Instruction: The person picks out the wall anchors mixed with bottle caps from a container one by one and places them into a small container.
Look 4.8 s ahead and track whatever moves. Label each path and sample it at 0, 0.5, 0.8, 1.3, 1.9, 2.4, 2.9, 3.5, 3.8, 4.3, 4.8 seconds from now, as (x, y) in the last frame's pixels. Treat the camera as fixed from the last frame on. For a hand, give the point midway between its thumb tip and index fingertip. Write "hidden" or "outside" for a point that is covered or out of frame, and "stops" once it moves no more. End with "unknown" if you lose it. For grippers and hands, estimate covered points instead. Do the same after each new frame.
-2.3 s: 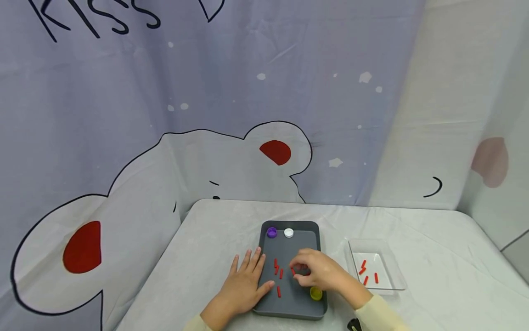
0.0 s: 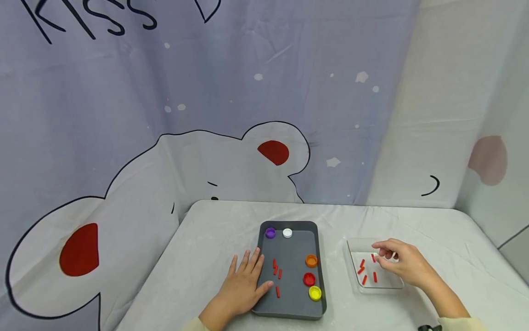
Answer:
red wall anchor: (373, 258) (373, 263) (372, 266) (372, 270) stops
red wall anchor: (278, 292) (278, 292) (278, 292) (278, 292) (278, 292) (278, 292) (278, 292) (277, 292) (276, 292) (278, 288) (292, 270)
right hand: (370, 252) (353, 253) (335, 254) (305, 263) (282, 277) (275, 285) (274, 289) (274, 290) (275, 290) (277, 286) (291, 269)

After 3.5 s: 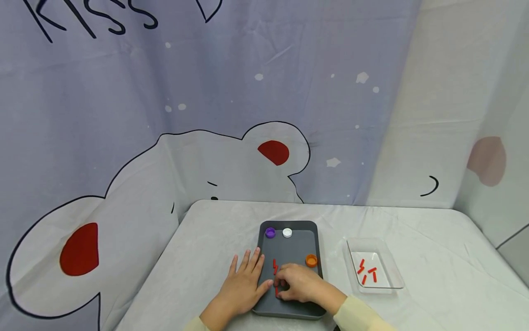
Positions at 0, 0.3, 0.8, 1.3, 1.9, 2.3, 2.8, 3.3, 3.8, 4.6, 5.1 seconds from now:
red wall anchor: (277, 291) (277, 292) (279, 288) (292, 270) (323, 255) (346, 249) (360, 248) (357, 258) stops
right hand: (275, 290) (275, 290) (277, 286) (292, 269) (321, 254) (343, 248) (357, 248) (359, 244) (328, 247) (292, 259) (284, 266)

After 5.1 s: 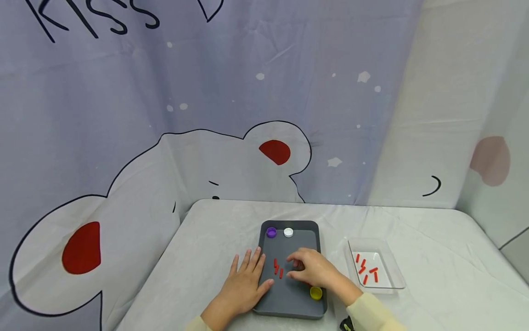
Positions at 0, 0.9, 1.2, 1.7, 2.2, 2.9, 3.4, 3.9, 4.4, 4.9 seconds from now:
red wall anchor: (281, 273) (281, 273) (282, 273) (281, 272) (284, 266) (310, 256) (333, 249) (356, 247) (371, 248) (376, 247)
right hand: (284, 266) (278, 273) (278, 272) (279, 272) (282, 266) (308, 256) (330, 249) (354, 247) (367, 248) (372, 247)

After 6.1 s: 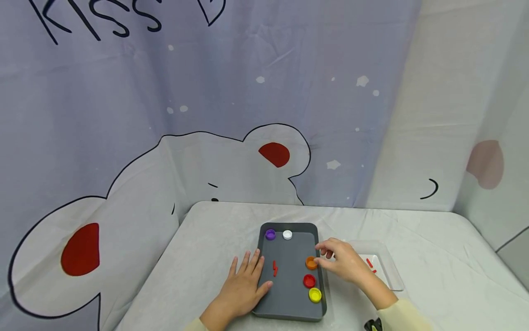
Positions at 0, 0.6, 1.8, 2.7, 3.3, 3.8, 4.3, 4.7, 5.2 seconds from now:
red wall anchor: (275, 272) (275, 272) (275, 272) (276, 268) (280, 265) (297, 258) (318, 254) (336, 251) (357, 251)
right hand: (312, 254) (287, 261) (273, 271) (273, 269) (280, 267) (294, 259) (314, 255) (332, 253) (352, 252)

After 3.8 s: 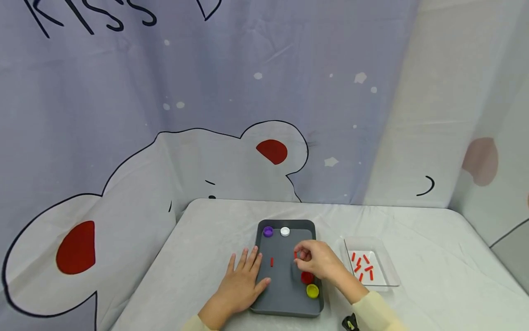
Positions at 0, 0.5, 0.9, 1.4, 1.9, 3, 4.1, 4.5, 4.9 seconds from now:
red wall anchor: (295, 256) (316, 251) (334, 248) (354, 248) (368, 248) hidden (365, 264) stops
right hand: (292, 256) (312, 253) (329, 250) (349, 249) (363, 249) (326, 247) (282, 256) (274, 260) (273, 261)

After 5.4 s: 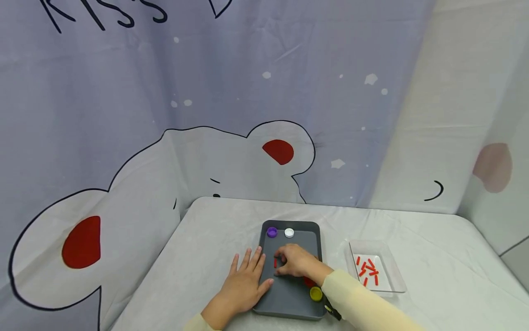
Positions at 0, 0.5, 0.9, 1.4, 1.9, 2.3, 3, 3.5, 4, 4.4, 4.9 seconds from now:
red wall anchor: (275, 263) (275, 263) (275, 263) (275, 261) (278, 261) (281, 255) (297, 249) (319, 249) (343, 246) (358, 247) (374, 246)
right hand: (273, 263) (273, 264) (272, 263) (272, 262) (276, 263) (278, 256) (293, 252) (315, 251) (338, 247) (353, 248) (368, 247)

